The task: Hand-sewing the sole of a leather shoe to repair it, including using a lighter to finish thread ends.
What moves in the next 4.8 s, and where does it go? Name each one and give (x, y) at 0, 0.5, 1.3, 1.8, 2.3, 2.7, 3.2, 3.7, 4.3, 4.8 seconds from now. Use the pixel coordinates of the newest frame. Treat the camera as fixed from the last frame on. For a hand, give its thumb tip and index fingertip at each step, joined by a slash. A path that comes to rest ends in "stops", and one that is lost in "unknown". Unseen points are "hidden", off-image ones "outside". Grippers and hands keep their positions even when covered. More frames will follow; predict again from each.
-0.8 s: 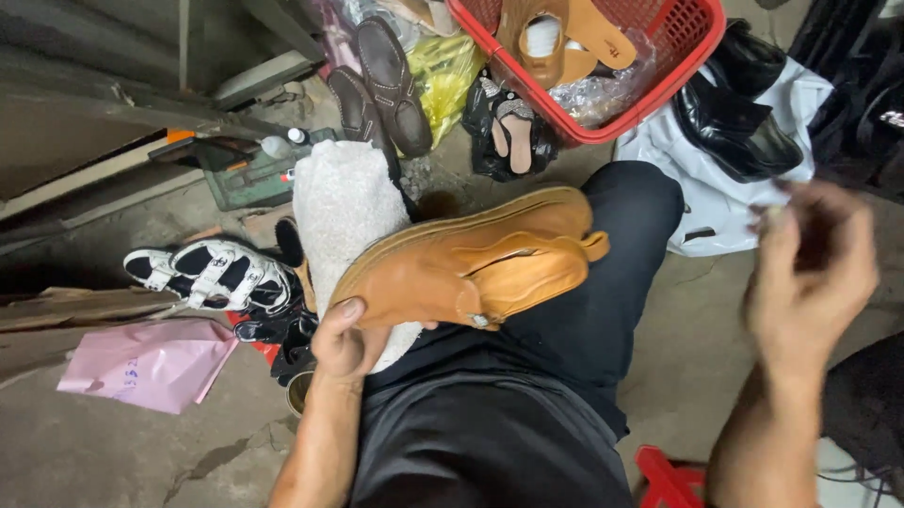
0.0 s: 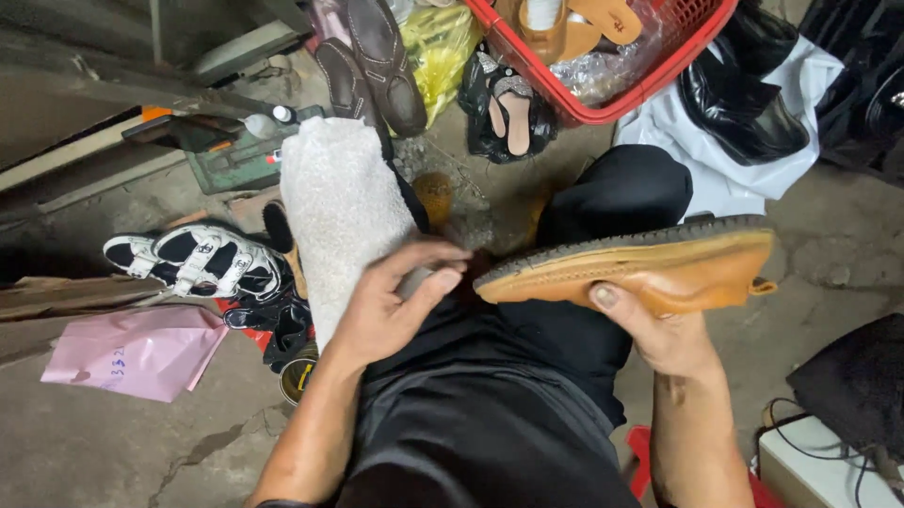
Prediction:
tan leather shoe: (636, 268) (717, 285) (618, 273) (571, 276) (570, 252) (569, 240) (588, 263) (574, 255) (571, 255) (530, 284)
sewing awl: hidden hidden hidden hidden hidden hidden (420, 302) (415, 298) (422, 296) (415, 325)
dark sewing thread: hidden hidden (420, 197) (420, 197) (420, 197) (420, 197) (420, 197) (420, 197) (420, 197) (437, 246)
left hand: (454, 272)/(466, 248) (512, 299)/(536, 292) (325, 244)/(329, 251) (346, 227)/(341, 218) (331, 222)/(316, 213) (350, 301)/(365, 275) (409, 341)/(413, 311) (406, 329)/(412, 301) (414, 329)/(421, 299) (406, 317)/(396, 276)
right hand: (596, 290)/(589, 279) (740, 312)/(747, 272) (611, 276)/(617, 289) (563, 285)/(564, 275) (568, 265)/(567, 272) (533, 256)/(533, 252) (541, 287)/(535, 274) (535, 276)/(528, 266) (533, 281)/(523, 273) (510, 283)/(501, 281)

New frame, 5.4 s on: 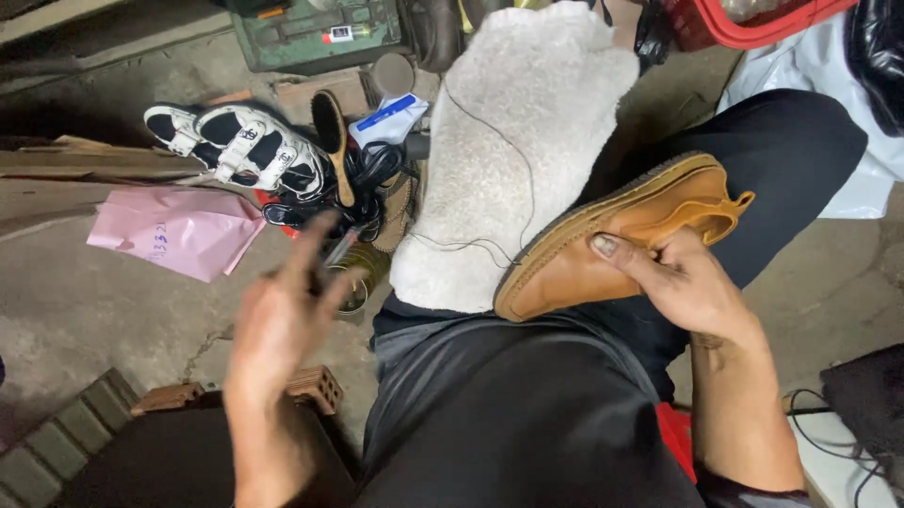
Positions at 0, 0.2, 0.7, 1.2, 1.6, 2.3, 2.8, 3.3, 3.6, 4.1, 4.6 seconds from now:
tan leather shoe: (614, 243) (587, 260) (597, 220) (585, 203) (582, 212) (601, 220) (601, 220) (601, 220) (601, 220) (613, 207) (613, 209)
sewing awl: (339, 251) (289, 247) (470, 249) (407, 264) (417, 247) (293, 268) (353, 269) (408, 269) (447, 288) (417, 292) (444, 289)
dark sewing thread: (528, 198) (508, 200) (488, 175) (477, 185) (480, 187) (490, 221) (496, 206) stops
left hand: (367, 286)/(338, 226) (295, 274)/(279, 250) (476, 250)/(492, 231) (460, 262)/(464, 265) (422, 229)/(442, 258) (335, 261)/(345, 247) (370, 274)/(379, 259) (444, 270)/(457, 261) (434, 297)/(456, 254) (456, 288)/(474, 255) (431, 289)/(428, 288)
right hand: (599, 241)/(584, 241) (597, 255)/(593, 271) (571, 226)/(562, 220) (556, 214)/(552, 227) (566, 224)/(555, 223) (620, 304)/(612, 304) (726, 253)/(732, 289) (837, 218)/(852, 194) (591, 271)/(596, 259) (500, 301)/(518, 236) (504, 303)/(524, 236)

